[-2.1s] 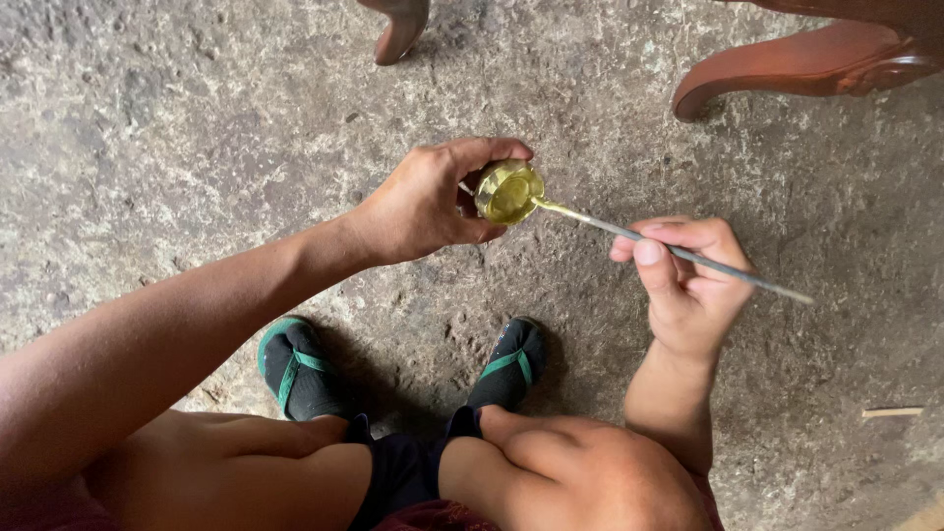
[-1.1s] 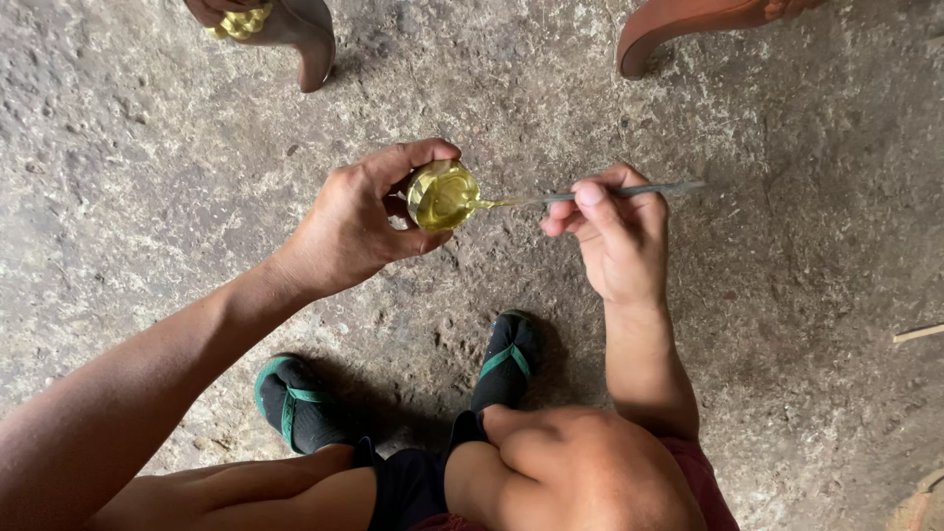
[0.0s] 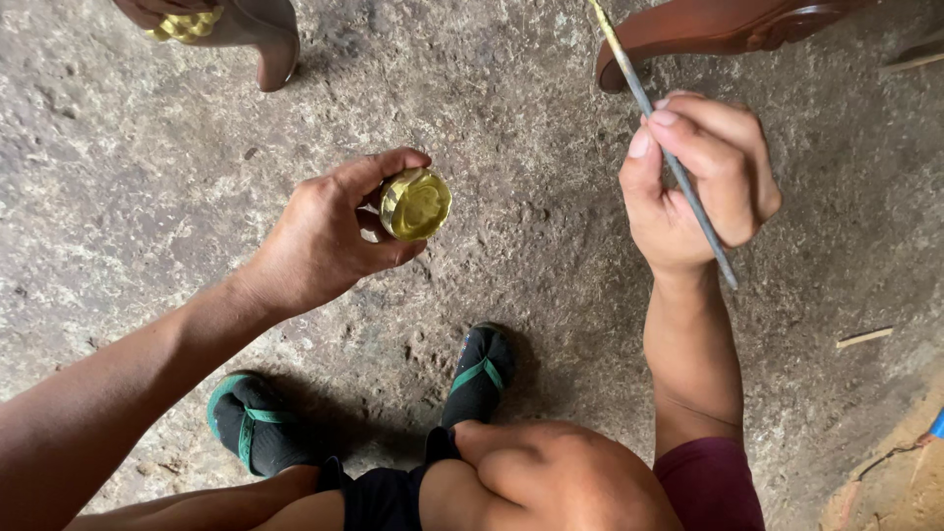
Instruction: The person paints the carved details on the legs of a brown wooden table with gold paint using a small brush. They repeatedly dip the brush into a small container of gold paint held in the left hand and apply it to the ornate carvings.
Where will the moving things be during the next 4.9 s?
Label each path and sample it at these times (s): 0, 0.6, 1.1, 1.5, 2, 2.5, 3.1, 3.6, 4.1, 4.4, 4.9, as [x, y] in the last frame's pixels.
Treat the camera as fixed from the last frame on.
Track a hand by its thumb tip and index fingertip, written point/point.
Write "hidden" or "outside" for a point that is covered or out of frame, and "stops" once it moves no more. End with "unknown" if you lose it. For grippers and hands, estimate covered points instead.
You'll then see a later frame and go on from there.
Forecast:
small cup of gold paint: [415, 204] [411, 209] [409, 209] [407, 210] [400, 209] [393, 214] stops
thin gray-handled paintbrush: [662, 140] [665, 123] [672, 125] [665, 130] [622, 144] [599, 119] [594, 116] [591, 114] [597, 119] stops
left hand: [419, 242]/[423, 161] [413, 247]/[417, 169] [412, 246]/[416, 168] [412, 247]/[414, 169] [408, 249]/[410, 169] [403, 251]/[403, 174] [402, 252]/[402, 177] [399, 253]/[400, 176] stops
right hand: [645, 122]/[666, 118] [647, 99]/[665, 95] [654, 99]/[672, 95] [644, 100]/[662, 100] [620, 153]/[635, 149] [591, 126]/[611, 119] [584, 120]/[604, 115] [583, 117]/[600, 122] [588, 122]/[605, 121] [590, 120]/[605, 120] [598, 120]/[610, 123]

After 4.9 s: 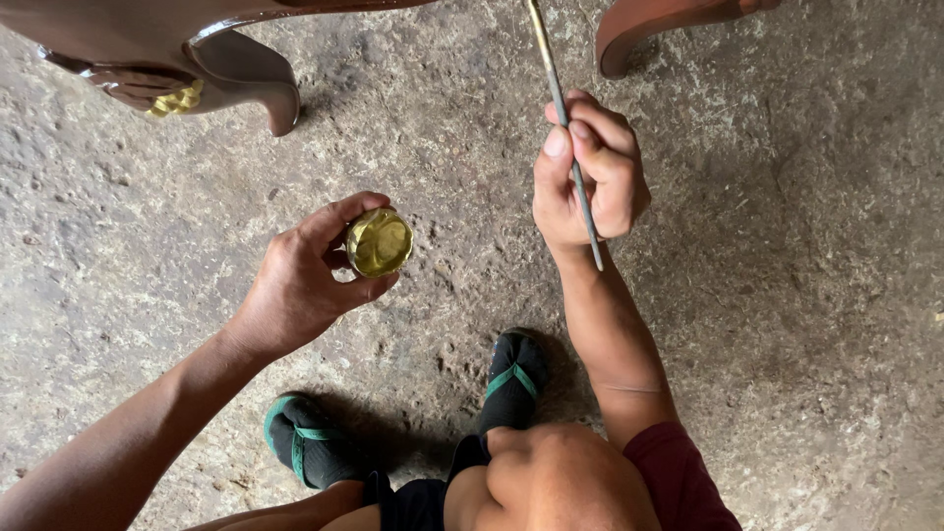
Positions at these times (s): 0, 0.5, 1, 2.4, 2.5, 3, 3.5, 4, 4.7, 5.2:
small cup of gold paint: [378, 242] [378, 243] [378, 243] [371, 242] [372, 243] [404, 221] [403, 212] [598, 194] [398, 226] [402, 228]
thin gray-handled paintbrush: [565, 128] [559, 129] [545, 125] [547, 126] [555, 139] [541, 301] [532, 285] [611, 298] [519, 282] [544, 253]
left hand: [392, 278]/[381, 202] [391, 278]/[381, 203] [392, 278]/[384, 204] [387, 279]/[376, 202] [387, 278]/[376, 201] [417, 253]/[405, 180] [421, 246]/[405, 166] [605, 240]/[619, 151] [416, 263]/[395, 176] [420, 265]/[399, 182]
right hand: [560, 128]/[575, 129] [551, 125]/[567, 135] [538, 121]/[554, 128] [537, 124]/[559, 125] [544, 137]/[565, 133] [500, 280]/[517, 270] [486, 259]/[493, 254] [411, 205]/[423, 195] [474, 258]/[484, 253] [495, 243]/[510, 233]

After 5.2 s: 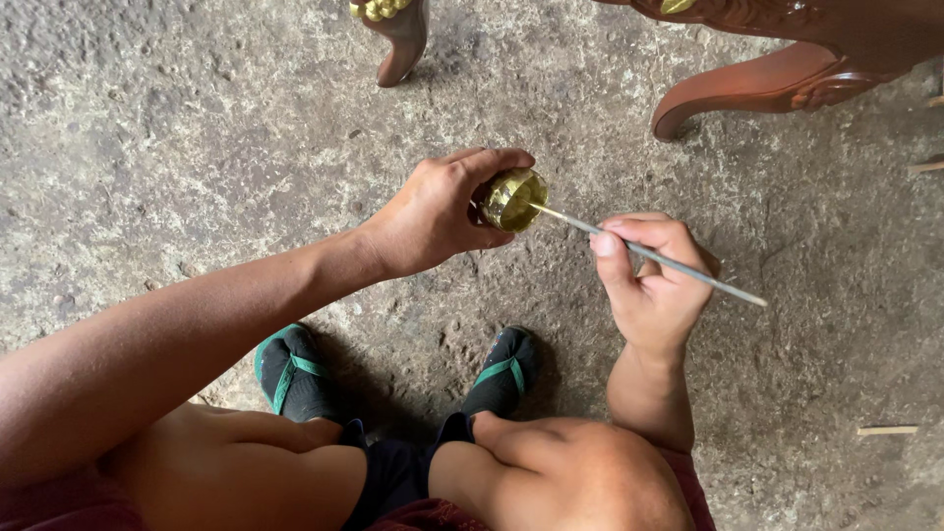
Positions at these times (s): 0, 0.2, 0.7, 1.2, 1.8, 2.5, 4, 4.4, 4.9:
small cup of gold paint: [513, 199] [513, 200] [514, 200] [515, 201] [513, 196] [491, 187] [469, 190] stops
thin gray-handled paintbrush: [646, 254] [645, 252] [663, 228] [627, 276] [655, 223] [727, 192] [715, 146] stops
left hand: [515, 237]/[528, 158] [515, 238]/[529, 158] [514, 241]/[530, 157] [517, 234]/[533, 159] [512, 232]/[529, 154] [489, 227]/[499, 147] [475, 227]/[477, 159] stops
right hand: [603, 234]/[619, 229] [603, 234]/[618, 234] [664, 223]/[663, 225] [585, 243]/[606, 241] [651, 216]/[648, 220] [722, 199]/[738, 199] [705, 156]/[727, 150] [708, 160]/[729, 154] [700, 163]/[724, 157]

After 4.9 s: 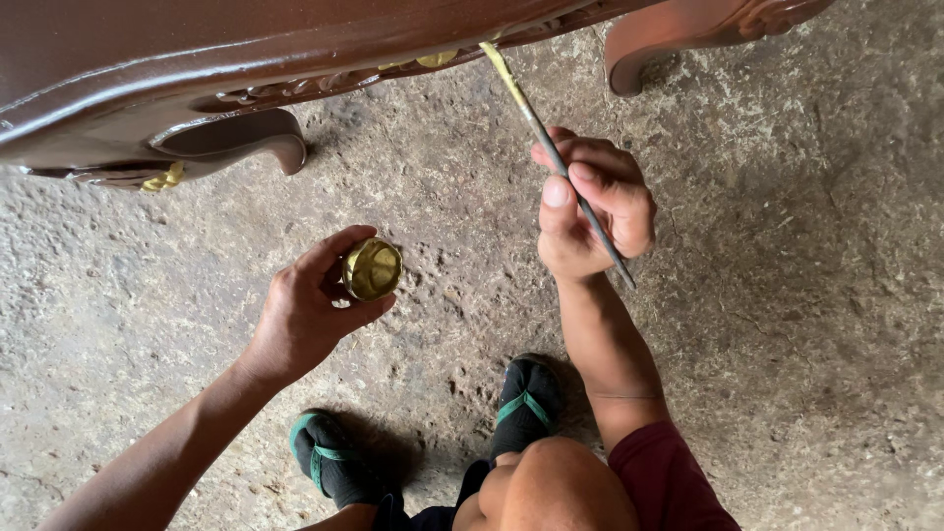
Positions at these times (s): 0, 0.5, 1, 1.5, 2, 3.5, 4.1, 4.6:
thin gray-handled paintbrush: [559, 164] [556, 164] [565, 165] [512, 341] [474, 320] [569, 157] [565, 152] [561, 145]
right hand: [555, 183]/[582, 166] [554, 186]/[580, 170] [561, 185]/[583, 169] [473, 317]/[487, 309] [438, 298]/[447, 295] [563, 166]/[587, 160] [555, 161]/[577, 154] [548, 150]/[570, 149]

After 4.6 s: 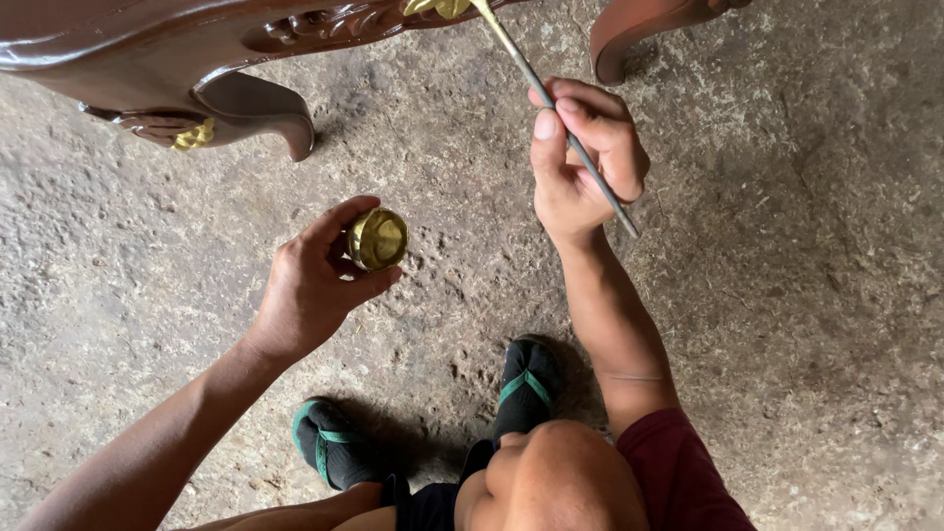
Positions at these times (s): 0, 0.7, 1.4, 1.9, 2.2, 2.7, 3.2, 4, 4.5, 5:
small cup of gold paint: [376, 237] [372, 239] [367, 241] [458, 170] [478, 166] [501, 184] [497, 189] [471, 164] [424, 157] [400, 155]
thin gray-handled paintbrush: [556, 114] [567, 111] [586, 159] [769, 341] [822, 277] [564, 295] [558, 280] [577, 247] [585, 209] [558, 172]
left hand: [394, 275]/[375, 203] [391, 275]/[371, 200] [387, 273]/[365, 199] [470, 206]/[460, 126] [501, 203]/[483, 120] [506, 216]/[503, 135] [503, 217]/[501, 142] [488, 196]/[468, 122] [449, 192]/[424, 122] [430, 192]/[399, 118]
right hand: [544, 119]/[563, 117] [561, 113]/[577, 115] [585, 160]/[599, 153] [688, 284]/[710, 271] [724, 241]/[736, 244] [545, 271]/[560, 278] [539, 250]/[555, 256] [586, 248]/[583, 251] [582, 212]/[584, 212] [552, 169]/[558, 174]

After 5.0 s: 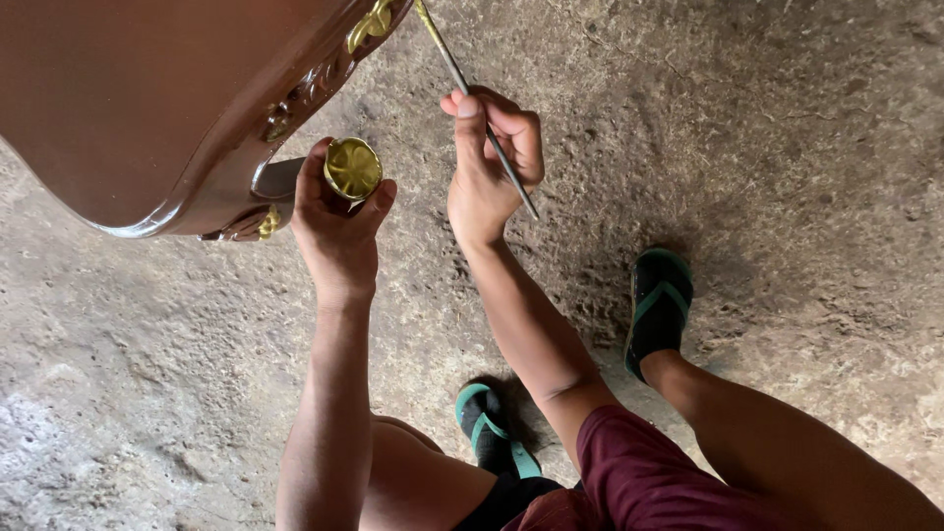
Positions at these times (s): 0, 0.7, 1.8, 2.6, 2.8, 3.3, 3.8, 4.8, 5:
thin gray-handled paintbrush: [475, 108] [470, 105] [454, 113] [452, 120] [454, 117] [452, 113] [445, 118] [429, 132] [432, 129]
right hand: [468, 108]/[477, 109] [461, 106]/[471, 107] [444, 118]/[449, 120] [444, 123]/[449, 129] [446, 118]/[454, 121] [440, 114]/[444, 116] [434, 118]/[440, 122] [417, 129]/[422, 128] [424, 130]/[432, 131]

